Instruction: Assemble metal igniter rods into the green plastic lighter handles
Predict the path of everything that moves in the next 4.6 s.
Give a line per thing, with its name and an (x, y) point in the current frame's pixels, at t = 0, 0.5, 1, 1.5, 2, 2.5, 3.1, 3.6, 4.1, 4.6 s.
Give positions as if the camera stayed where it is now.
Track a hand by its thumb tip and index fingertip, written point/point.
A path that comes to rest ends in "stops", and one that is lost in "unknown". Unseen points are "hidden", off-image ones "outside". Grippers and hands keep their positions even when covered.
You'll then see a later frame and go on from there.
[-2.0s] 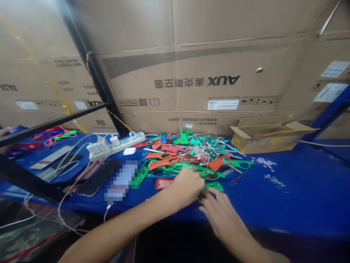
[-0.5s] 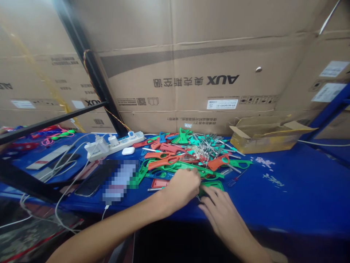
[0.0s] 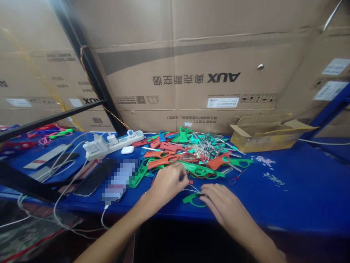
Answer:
green plastic lighter handle: (201, 199) (200, 200) (201, 200) (201, 200) (203, 198) (204, 194) (206, 194) (207, 194) (202, 194) (202, 196)
metal igniter rod with wires: (174, 187) (174, 191) (173, 204) (174, 203) (172, 200) (170, 195) (170, 196) (168, 197) (167, 195) (161, 197)
left hand: (183, 176)/(183, 178) (178, 192)/(179, 192) (182, 201)/(186, 199) (184, 202)/(188, 199) (187, 198)/(192, 196) (183, 194)/(187, 194) (183, 196)/(187, 194) (183, 195)/(187, 194) (183, 196)/(189, 183) (195, 192)/(194, 192)
right hand: (204, 197)/(199, 196) (201, 196)/(199, 198) (202, 196)/(199, 196) (202, 194)/(200, 195) (203, 194)/(202, 195) (210, 196)/(204, 196) (209, 194)/(207, 196) (213, 203)/(203, 195) (205, 196)/(203, 198) (204, 196)/(201, 194)

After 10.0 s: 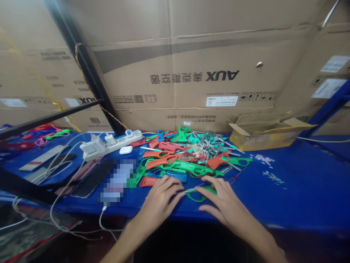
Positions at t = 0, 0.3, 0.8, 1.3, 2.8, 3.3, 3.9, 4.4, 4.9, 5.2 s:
small teal plastic trigger: hidden hidden hidden hidden hidden hidden hidden hidden (191, 169) (196, 199)
left hand: (183, 194)/(185, 191) (185, 194)/(187, 194) (184, 195)/(192, 192) (184, 194)/(193, 192) unknown
right hand: (201, 206)/(195, 189) (201, 207)/(194, 190) (201, 207)/(194, 193) (201, 204)/(194, 192) (207, 202)/(200, 189) (208, 201)/(200, 189) (207, 198)/(201, 185) (207, 199)/(201, 188) (213, 196)/(208, 192) (214, 196)/(207, 195)

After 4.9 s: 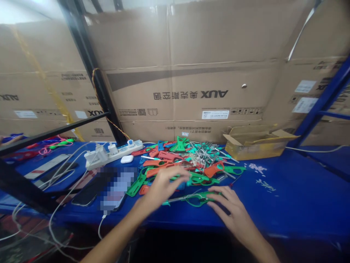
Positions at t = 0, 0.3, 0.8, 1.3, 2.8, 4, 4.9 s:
green plastic lighter handle: (206, 197) (206, 197) (203, 202) stops
small teal plastic trigger: (189, 175) (193, 205) (191, 200) (190, 202) (192, 201) stops
left hand: (189, 177)/(191, 179) (191, 204)/(189, 206) (185, 200)/(184, 202) (184, 200)/(182, 201) (190, 202)/(185, 199) (188, 200)/(189, 200) (179, 202)/(181, 200)
right hand: (210, 203)/(205, 200) (211, 203)/(205, 202) (204, 209)/(196, 207) (204, 211)/(198, 210) (205, 213)/(199, 209) (204, 214)/(196, 203) (200, 213)/(192, 204)

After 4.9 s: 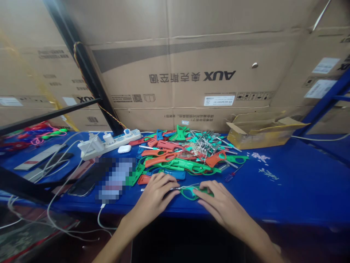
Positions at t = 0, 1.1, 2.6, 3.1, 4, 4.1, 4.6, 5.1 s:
left hand: (179, 191)/(181, 190) (180, 190)/(189, 187) (180, 192)/(190, 188) stops
right hand: (200, 202)/(192, 193) (199, 204)/(192, 190) (199, 200)/(195, 192) (200, 199)/(195, 192) (186, 179)/(187, 183) (186, 177)/(186, 181) (186, 175)/(188, 178) (205, 197)/(200, 191)

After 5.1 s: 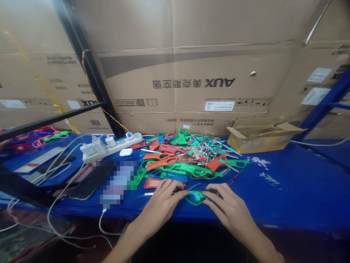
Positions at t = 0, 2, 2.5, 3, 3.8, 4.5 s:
small piezo igniter with wire: hidden hidden hidden (199, 150) (209, 165) (210, 167)
tiny white plastic cap: hidden hidden (268, 162) (231, 163) (213, 166) (215, 168)
left hand: (180, 196)/(190, 193) (194, 151)/(197, 150) (191, 145)/(192, 144) (198, 153)/(201, 153) (209, 166)/(211, 167) (212, 169)/(212, 167)

